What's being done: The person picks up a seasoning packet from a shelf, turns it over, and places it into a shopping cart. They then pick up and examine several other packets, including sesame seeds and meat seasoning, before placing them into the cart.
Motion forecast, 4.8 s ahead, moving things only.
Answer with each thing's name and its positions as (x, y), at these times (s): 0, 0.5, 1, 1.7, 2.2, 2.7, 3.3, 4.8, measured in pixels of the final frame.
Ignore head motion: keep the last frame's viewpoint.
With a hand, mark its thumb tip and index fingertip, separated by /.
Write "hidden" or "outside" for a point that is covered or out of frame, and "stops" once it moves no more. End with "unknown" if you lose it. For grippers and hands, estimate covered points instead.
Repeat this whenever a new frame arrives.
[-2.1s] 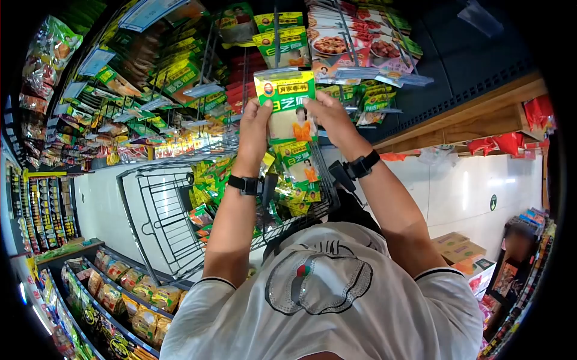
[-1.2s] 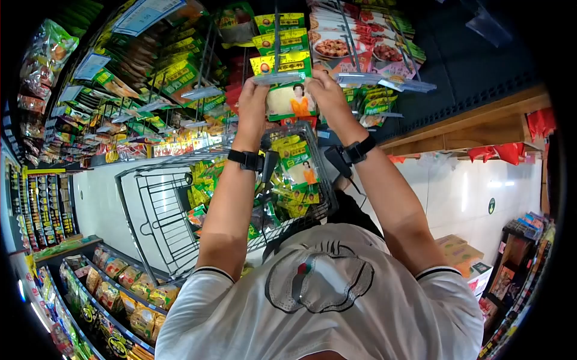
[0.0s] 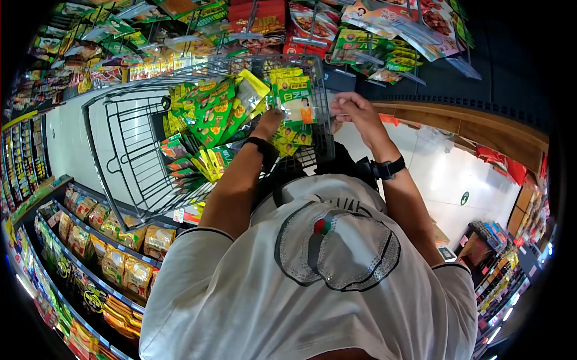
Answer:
green and yellow white sesame packet: (294, 101) (296, 101) (294, 105) (276, 94) (274, 95) (285, 97) (282, 84) outside
left hand: (283, 115)/(280, 116) (289, 114)/(288, 118) (285, 111)/(283, 114) (255, 105)/(257, 101) (259, 96)/(261, 91) (269, 89)/(279, 79) (273, 69)/(305, 66) outside
right hand: (342, 98)/(335, 99) (341, 103)/(333, 103) (337, 105)/(332, 104) (297, 101)/(293, 90) (298, 104)/(293, 89) (304, 105)/(299, 87) (307, 116)/(293, 102) (362, 38)/(355, 31)

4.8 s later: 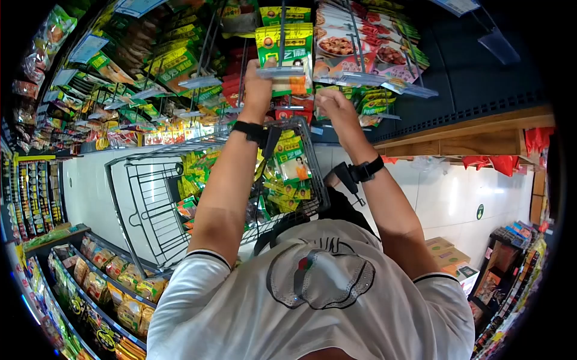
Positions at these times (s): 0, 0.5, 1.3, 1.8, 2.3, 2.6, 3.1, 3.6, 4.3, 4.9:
green and yellow white sesame packet: (285, 60) hidden hidden hidden (287, 49) stops
green and yellow white sesame packet: (292, 162) (292, 162) (292, 159) (280, 156) (226, 155) (171, 195) (168, 199) (185, 188) (191, 182) (263, 155)
left hand: (272, 61)/(270, 66) (274, 140)/(276, 144) (287, 168)/(283, 171) (271, 165)/(271, 161) (216, 165)/(225, 155) (181, 166)/(206, 148) (182, 171)/(205, 156) (199, 161)/(224, 150) (204, 160)/(228, 150) (247, 146)/(252, 153)
right hand: (324, 97)/(320, 91) (335, 141)/(329, 139) (331, 149)/(327, 148) (323, 155)/(320, 152) (258, 158)/(255, 146) (212, 234)/(197, 217) (212, 236)/(197, 222) (225, 232)/(208, 217) (225, 232)/(210, 214) (276, 159)/(273, 158)

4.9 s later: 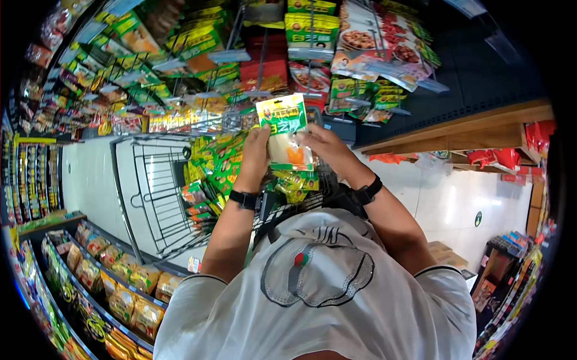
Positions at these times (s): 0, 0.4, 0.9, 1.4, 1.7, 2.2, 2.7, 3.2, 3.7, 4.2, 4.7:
green and yellow white sesame packet: (286, 133) (311, 99) (312, 73) (312, 60) (311, 42) stops
green and yellow white sesame packet: hidden (312, 143) (312, 143) (312, 143) (312, 143) (301, 147) (303, 148) (283, 132) (219, 153) (219, 152) (295, 129)
left hand: (269, 124)/(273, 132) (292, 89)/(295, 95) (293, 64)/(297, 67) (285, 76)/(284, 76) (284, 131)/(283, 131) (289, 161)/(291, 166) (299, 156)/(295, 158) (269, 138)/(269, 135) (244, 125)/(262, 114) (247, 122)/(276, 114) (278, 122)/(283, 126)
right hand: (301, 135)/(296, 136) (333, 96)/(325, 99) (335, 69)/(326, 70) (334, 55)/(327, 55) (332, 54)/(331, 55) (346, 137)/(341, 137) (350, 144)/(346, 144) (308, 141)/(309, 134) (251, 183)/(242, 159) (254, 198)/(247, 183) (305, 135)/(302, 131)

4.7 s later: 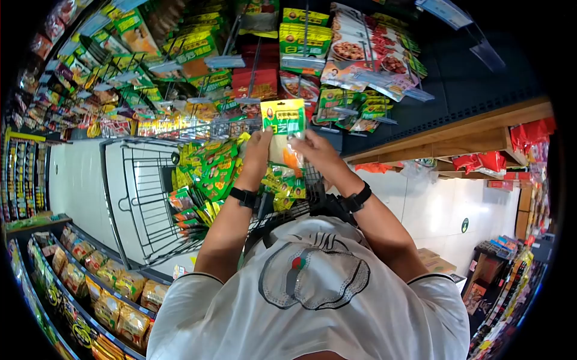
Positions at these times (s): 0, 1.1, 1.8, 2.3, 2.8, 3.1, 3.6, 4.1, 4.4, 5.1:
green and yellow white sesame packet: (286, 134) (309, 78) (302, 52) hidden hidden hidden (304, 50) stops
green and yellow white sesame packet: hidden (296, 153) (296, 153) (296, 153) (293, 153) (293, 152) (278, 134) (234, 132) (204, 159) (228, 140)
left hand: (269, 128)/(273, 133) (287, 73)/(290, 77) (285, 57)/(284, 58) (280, 164)/(278, 165) (286, 162)/(280, 161) (288, 157)/(283, 159) (259, 141)/(264, 139) (232, 131)/(248, 126) (229, 128)/(261, 118) (249, 119)/(284, 113)
right hand: (294, 141)/(292, 138) (322, 72)/(313, 72) (332, 96)/(330, 90) (341, 145)/(335, 147) (343, 148)/(337, 149) (342, 148)/(336, 150) (303, 144)/(303, 140) (268, 147)/(263, 130) (246, 195)/(237, 177) (264, 186)/(256, 170)

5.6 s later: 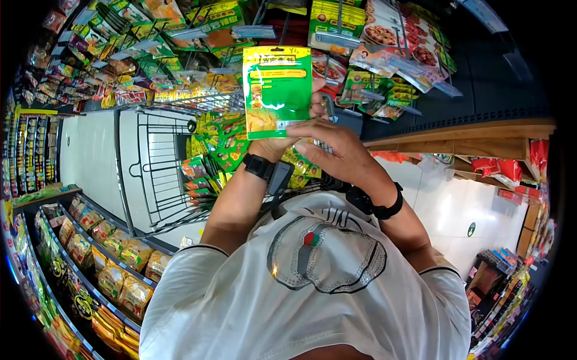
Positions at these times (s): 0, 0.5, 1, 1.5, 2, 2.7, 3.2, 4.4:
green and yellow white sesame packet: (278, 93) (272, 89) (275, 87) (299, 81) (336, 67) (337, 50) (337, 31) (337, 31)
green and yellow white sesame packet: hidden hidden hidden hidden (318, 125) (318, 125) (318, 125) (306, 131)
left hand: (291, 84)/(322, 84) (281, 81)/(313, 80) (279, 79)/(314, 80) (298, 86)/(308, 92) (314, 63)/(312, 70) (319, 46)/(317, 51) (307, 54)/(300, 53) (301, 138)/(296, 140)
right hand: (302, 149)/(294, 134) (299, 146)/(289, 129) (298, 143)/(290, 127) (314, 120)/(307, 108) (351, 73)/(343, 77) (355, 55)/(352, 53) (358, 99)/(352, 96) (366, 129)/(359, 129)

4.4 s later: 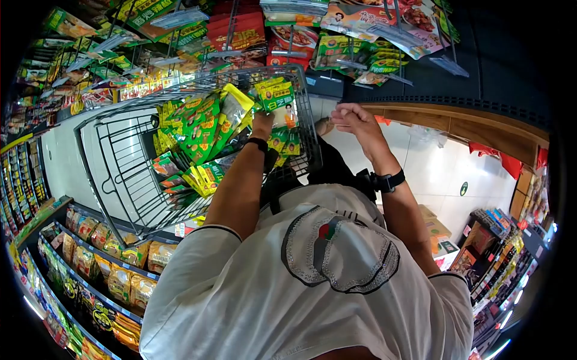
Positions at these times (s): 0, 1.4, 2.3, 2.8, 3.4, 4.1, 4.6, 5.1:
green and yellow white sesame packet: (279, 104) (241, 104) (199, 130) (282, 93) (301, 31) (300, 18) (282, 16) (282, 16)
left hand: (273, 113)/(269, 115) (224, 99)/(236, 97) (218, 86)/(272, 74) (266, 72)/(265, 77) (272, 26)/(273, 26) (276, 6)/(276, 7) (248, 58)/(245, 56) (261, 119)/(266, 113)
right hand: (345, 110)/(337, 109) (281, 107)/(279, 97) (237, 194)/(226, 171) (308, 83)/(300, 80) (323, 33)/(311, 28) (322, 14)/(318, 10) (344, 112)/(317, 103) outside/(255, 352)

